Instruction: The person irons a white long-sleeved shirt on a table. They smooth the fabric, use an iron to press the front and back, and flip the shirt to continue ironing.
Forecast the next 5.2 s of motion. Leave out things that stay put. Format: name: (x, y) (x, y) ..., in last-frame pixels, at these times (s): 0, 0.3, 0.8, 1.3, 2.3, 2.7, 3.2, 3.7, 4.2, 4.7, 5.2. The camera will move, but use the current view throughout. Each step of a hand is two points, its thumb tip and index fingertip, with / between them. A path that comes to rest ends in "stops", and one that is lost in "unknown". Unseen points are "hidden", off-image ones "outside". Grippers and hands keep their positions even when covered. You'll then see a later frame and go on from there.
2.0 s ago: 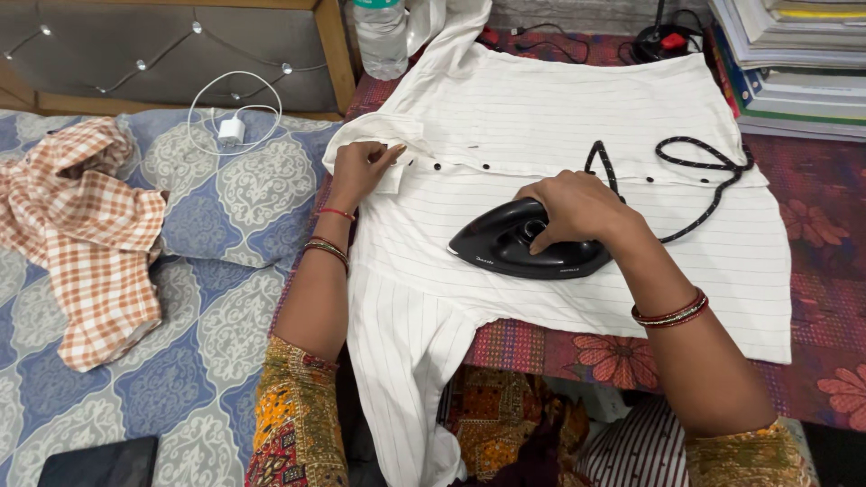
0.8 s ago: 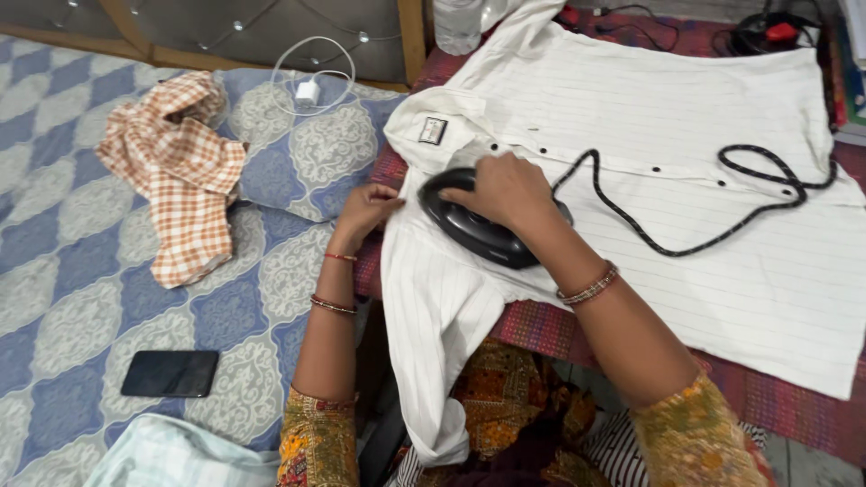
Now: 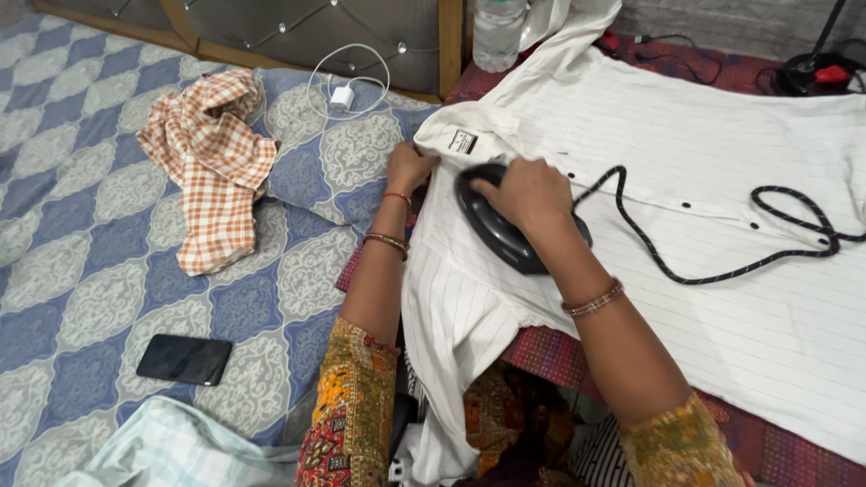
black clothes iron: (514, 219) (496, 205) (491, 204) (470, 193) (467, 234) (462, 236) (585, 291) (481, 210) (625, 230) (497, 250) (647, 337)
left hand: (436, 159)/(423, 155) (425, 149)/(418, 154) (424, 189)/(413, 197) (421, 206)/(407, 223) (410, 253)/(400, 272) (406, 256)/(398, 274) stops
right hand: (471, 188)/(516, 185) (453, 177)/(497, 174) (446, 174)/(489, 171) (429, 170)/(468, 158) (422, 214)/(466, 202) (417, 221)/(459, 208) (540, 264)/(591, 262) (439, 188)/(482, 175) (586, 201)/(639, 206) (461, 238)/(485, 208) (612, 318)/(657, 327)

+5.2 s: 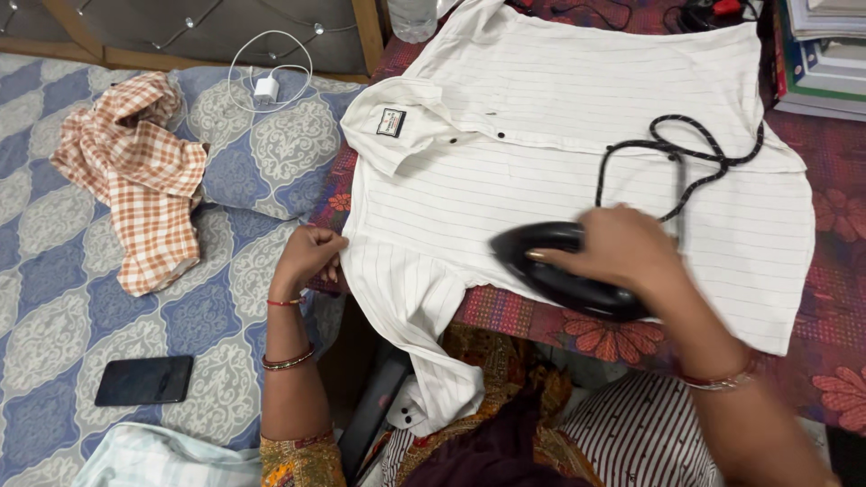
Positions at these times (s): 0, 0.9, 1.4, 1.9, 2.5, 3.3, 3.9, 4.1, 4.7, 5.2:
black clothes iron: (571, 271) (762, 319) (453, 222) (728, 232) (677, 209) (450, 166) (420, 209) (470, 222) (395, 215) (489, 252)
white striped long-sleeved shirt: (562, 165) (552, 172) (552, 172) (552, 172) (552, 172) (542, 154) (546, 154) (555, 154) (556, 158) (560, 160)
left hand: (344, 240)/(339, 258) (511, 277)/(489, 229) (387, 189)/(390, 160) (460, 170)/(483, 143) (485, 206)/(484, 159) (386, 106)/(400, 107) (365, 95)/(392, 125) (382, 156)/(359, 165) (355, 155)/(346, 166) (383, 135)/(386, 151)
right hand: (536, 259)/(581, 260) (720, 291)/(791, 294) (408, 201)/(448, 197) (695, 195)/(761, 215) (645, 188)/(708, 195) (417, 158)/(464, 143) (384, 203)/(435, 184) (434, 223)/(493, 207) (349, 210)/(399, 183) (448, 243)/(513, 240)

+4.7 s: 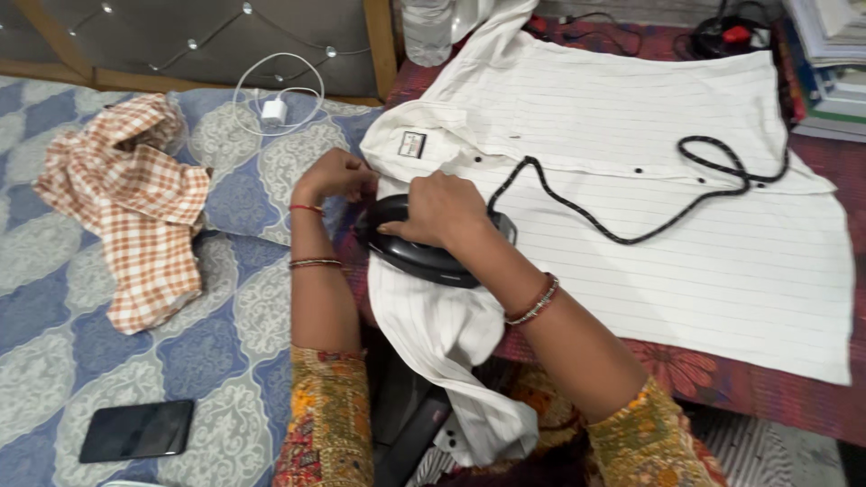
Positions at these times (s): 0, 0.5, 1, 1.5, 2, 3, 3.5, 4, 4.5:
black clothes iron: (430, 239) (533, 277) (518, 282) (849, 341) (538, 249) outside outside outside outside
white striped long-sleeved shirt: (585, 183) (592, 183) (572, 196) stops
left hand: (379, 177)/(369, 188) (412, 158)/(414, 173) (470, 187)/(495, 195) (518, 264)/(515, 203) (473, 177)/(494, 163) (495, 240)/(497, 193) (492, 239)/(492, 190) (498, 248)/(494, 195) (502, 246)/(498, 195)
right hand: (384, 234)/(433, 206) (491, 268)/(556, 265) (476, 253)/(513, 265) (808, 304)/outside (497, 227)/(540, 223) outside outside outside outside

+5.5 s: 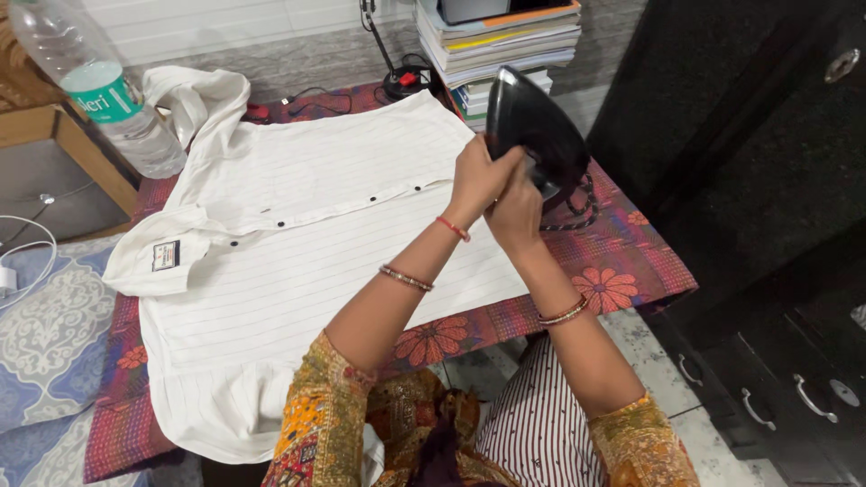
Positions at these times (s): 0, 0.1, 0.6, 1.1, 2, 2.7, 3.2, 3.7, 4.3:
black clothes iron: (537, 138) (540, 123) (551, 45) (679, 91) (692, 264) hidden hidden hidden hidden
black braided iron cord: (585, 214) (585, 214) (575, 149) (579, 188) (571, 138) (574, 109) (562, 121) (573, 126) (603, 141)
left hand: (525, 149)/(506, 139) (528, 139)/(511, 125) (538, 13)/(539, 21) (659, 102)/(664, 104) (534, 139)/(527, 134) (545, 109)/(542, 131) (547, 112)/(535, 135) (554, 119)/(541, 141) (560, 125)/(545, 141)
right hand: (483, 183)/(514, 150) (489, 208)/(513, 177) (573, 169)/(626, 136) (704, 113)/(741, 98) (692, 229)/(714, 223) (634, 264)/(631, 276) (647, 153)/(649, 133) (584, 141)/(601, 140) (655, 151)/(677, 180)

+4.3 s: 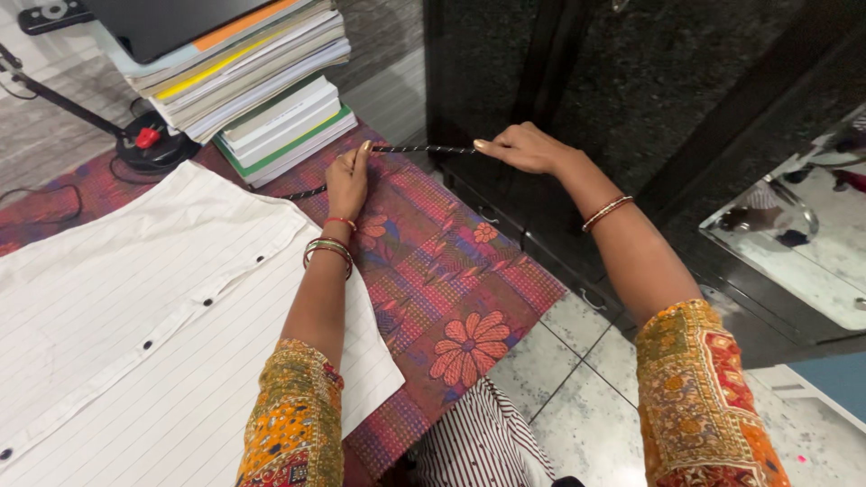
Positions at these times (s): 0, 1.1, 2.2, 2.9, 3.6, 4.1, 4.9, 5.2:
black clothes iron: hidden (656, 268) (557, 298) (411, 195) (438, 183) (402, 216) stops
white striped long-sleeved shirt: (135, 379) (135, 379) (135, 379) (135, 379) (135, 379) (138, 409) outside outside
black braided iron cord: (419, 149) (496, 149) hidden (164, 260) stops
left hand: (366, 144)/(361, 166) (342, 134)/(345, 153) (566, 179)/(578, 207) (495, 165)/(492, 157) (264, 389)/(245, 356) outside outside outside
right hand: (476, 147)/(510, 167) (654, 175)/(668, 193) unknown

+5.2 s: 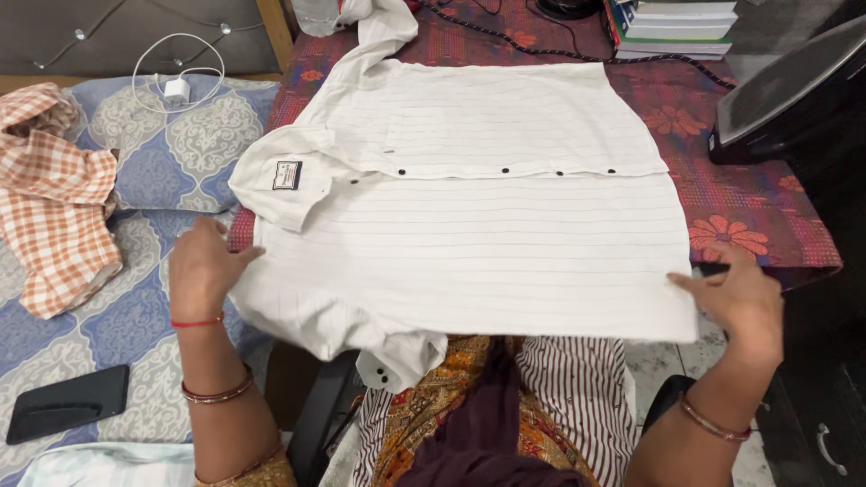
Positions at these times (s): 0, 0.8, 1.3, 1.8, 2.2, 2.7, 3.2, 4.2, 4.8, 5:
black clothes iron: (793, 103) (793, 103) (793, 103) (793, 103) (793, 103) (712, 114) (503, 153) (483, 100) (495, 97) (440, 100)
white striped long-sleeved shirt: (457, 192) (444, 201) (440, 202) (446, 201) (446, 201) (446, 201) (446, 201) (437, 203) stops
left hand: (260, 248)/(225, 235) (351, 82)/(338, 84) (346, 68)/(340, 61) (469, 123)/(457, 94) (475, 126)/(447, 96) (455, 123)/(436, 104) (421, 110)/(427, 75) (398, 92)/(390, 82) (397, 88)/(400, 83) (403, 62)/(398, 65)
right hand: (673, 276)/(713, 245) (579, 74)/(592, 70) (584, 83)/(590, 76) (540, 107)/(559, 85) (830, 106)/outside (730, 99)/(748, 96) (489, 148)/(521, 123) (451, 84)/(496, 74) (463, 82)/(508, 71) (403, 78)/(443, 66)

